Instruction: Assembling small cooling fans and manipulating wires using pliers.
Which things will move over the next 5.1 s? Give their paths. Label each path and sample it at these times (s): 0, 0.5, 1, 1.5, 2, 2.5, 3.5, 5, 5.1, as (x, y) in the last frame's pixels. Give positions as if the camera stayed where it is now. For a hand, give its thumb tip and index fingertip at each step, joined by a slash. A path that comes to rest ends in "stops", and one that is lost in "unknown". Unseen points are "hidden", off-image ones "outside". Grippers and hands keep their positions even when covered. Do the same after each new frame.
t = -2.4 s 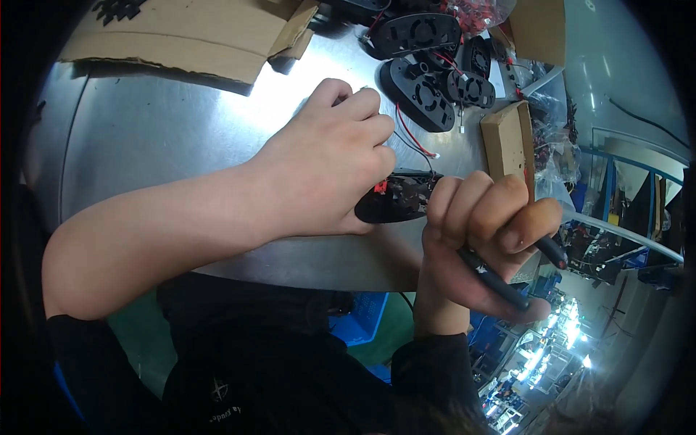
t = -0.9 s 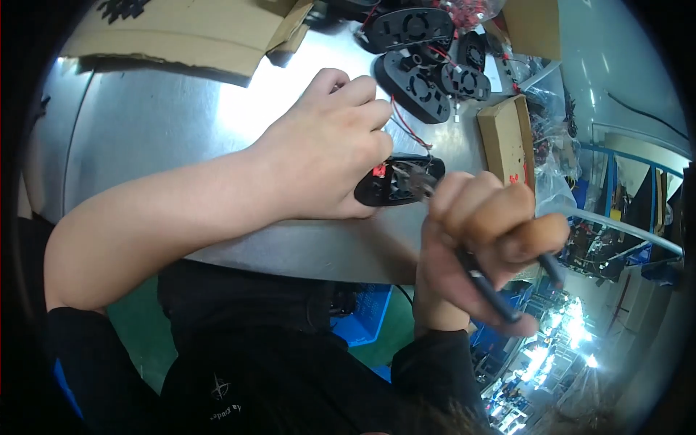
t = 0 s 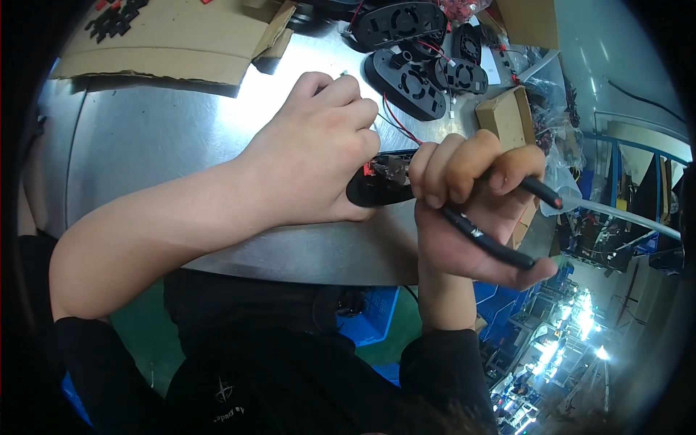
black-handled cutting pliers: (457, 198) (457, 218) (450, 237) (476, 220) (460, 218) (459, 222) outside (526, 210) (520, 198)
black oval fan housing with two cables: (386, 179) (388, 182) (391, 180) (381, 184) (374, 187) (372, 189) (361, 142) hidden outside
left hand: (369, 192)/(350, 153) (368, 192)/(353, 156) (363, 197)/(349, 158) (361, 197)/(348, 158) (357, 202)/(350, 160) (357, 203)/(346, 161) (366, 177)/(332, 122) (348, 19)/outside (380, 65)/(422, 27)
right hand: (568, 294)/(504, 187) (548, 327)/(495, 216) (521, 352)/(480, 231) (573, 322)/(526, 220) (551, 324)/(504, 203) (525, 336)/(491, 205) (600, 418)/outside (555, 142)/(482, 130) (560, 139)/(516, 117)

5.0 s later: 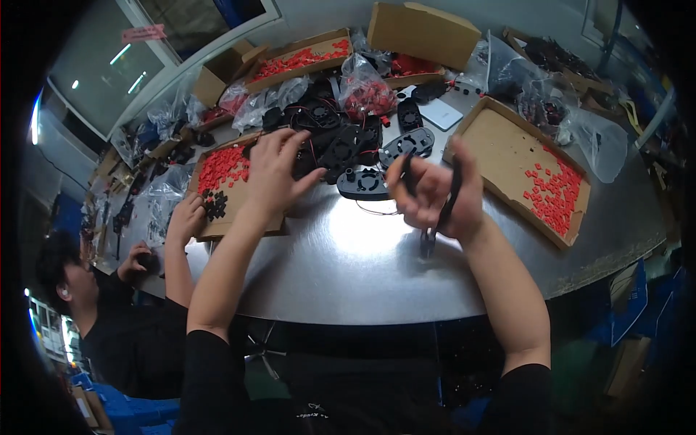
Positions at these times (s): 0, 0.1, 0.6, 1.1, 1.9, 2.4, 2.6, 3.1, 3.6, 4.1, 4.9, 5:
black-handled cutting pliers: (432, 212) (439, 205) (426, 193) stops
black oval fan housing with red cable: (367, 183) (367, 183) (292, 199) (257, 336) (269, 262) (331, 229) (327, 233) (328, 240) (329, 244) (328, 248) (325, 246) (331, 255)
small red plastic cap: hidden hidden hidden hidden (308, 203) (356, 218) (351, 219) (343, 221) (343, 227) (338, 232) (346, 249) (344, 252)
left hand: (316, 172)/(306, 135) (345, 186)/(345, 149) (272, 192)/(301, 184) (267, 341)/(245, 320) (265, 262)/(269, 237) (319, 217)/(347, 198) (316, 219)/(352, 213) (317, 213)/(353, 202) (321, 214)/(352, 199) (327, 226)/(346, 201) (334, 247)/(357, 204) (338, 265)/(363, 218)
right hand: (455, 133)/(386, 186) (479, 120)/(411, 153) (402, 196)/(414, 151) (288, 193)/(278, 185) (301, 207)/(303, 199) (350, 229)/(351, 212) (347, 232)/(347, 217) (348, 235)/(347, 219) (349, 239)/(350, 226) (345, 245)/(346, 232) (354, 254)/(352, 210) (360, 260)/(351, 226)

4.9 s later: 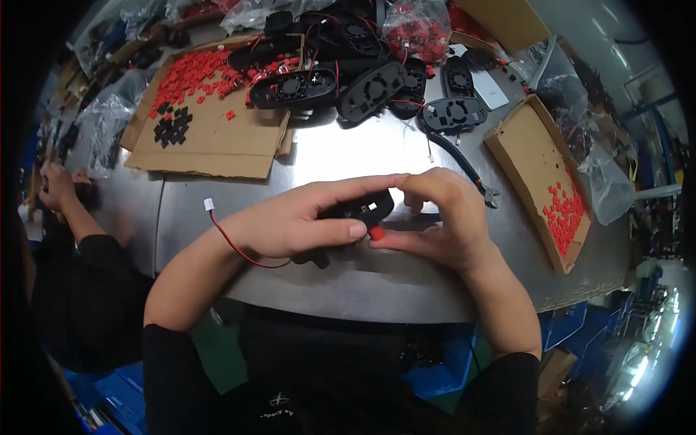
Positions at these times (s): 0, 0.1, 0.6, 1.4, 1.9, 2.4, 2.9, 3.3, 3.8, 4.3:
black oval fan housing with red cable: (346, 221) (350, 234) (355, 247) (354, 256) (355, 259) (353, 262) (397, 233) (418, 218) (416, 216) (396, 219)
small red plastic cap: (376, 232) (369, 234) (367, 247) (362, 257) (363, 259) (362, 262) hidden hidden hidden hidden
left hand: (366, 231)/(395, 171) (364, 254)/(399, 191) (352, 265)/(378, 210) (350, 274)/(377, 221) (351, 276)/(371, 224) (349, 279)/(372, 227) (390, 249)/(396, 203) (409, 242)/(406, 193) (408, 237)/(413, 189) (396, 240)/(387, 196)
right hand: (378, 236)/(404, 185) (382, 243)/(396, 207) (398, 247)/(400, 248) (385, 269)/(387, 264) (377, 263)/(372, 251) (379, 264)/(374, 253) (408, 231)/(411, 223) (418, 216)/(418, 211) (216, 93)/(208, 89) (364, 132)/(357, 125)

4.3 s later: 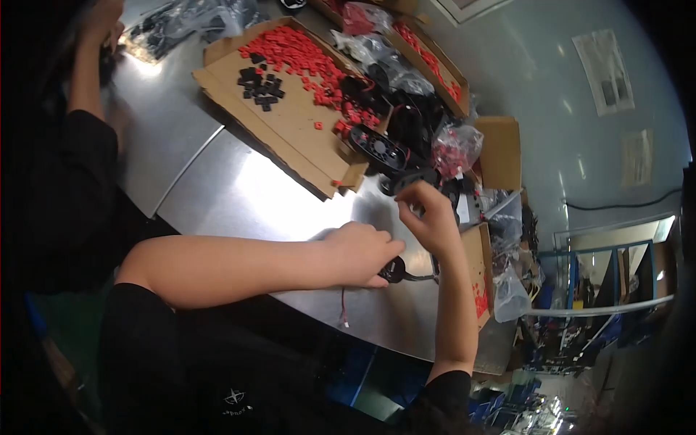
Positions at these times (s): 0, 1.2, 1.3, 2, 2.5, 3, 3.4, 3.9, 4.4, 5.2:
small red square plastic clip: hidden hidden (404, 251) (402, 269) (387, 278) (388, 276) (386, 277) (392, 275) (403, 256) (390, 276)
right hand: (399, 204)/(398, 197) (407, 259)/(409, 248) (414, 261)/(417, 248) (403, 277)/(409, 265) (392, 288)/(398, 274) (400, 286)/(401, 273) (398, 288)/(396, 277) (399, 277)/(403, 271) (411, 262)/(414, 253) (391, 287)/(397, 274)

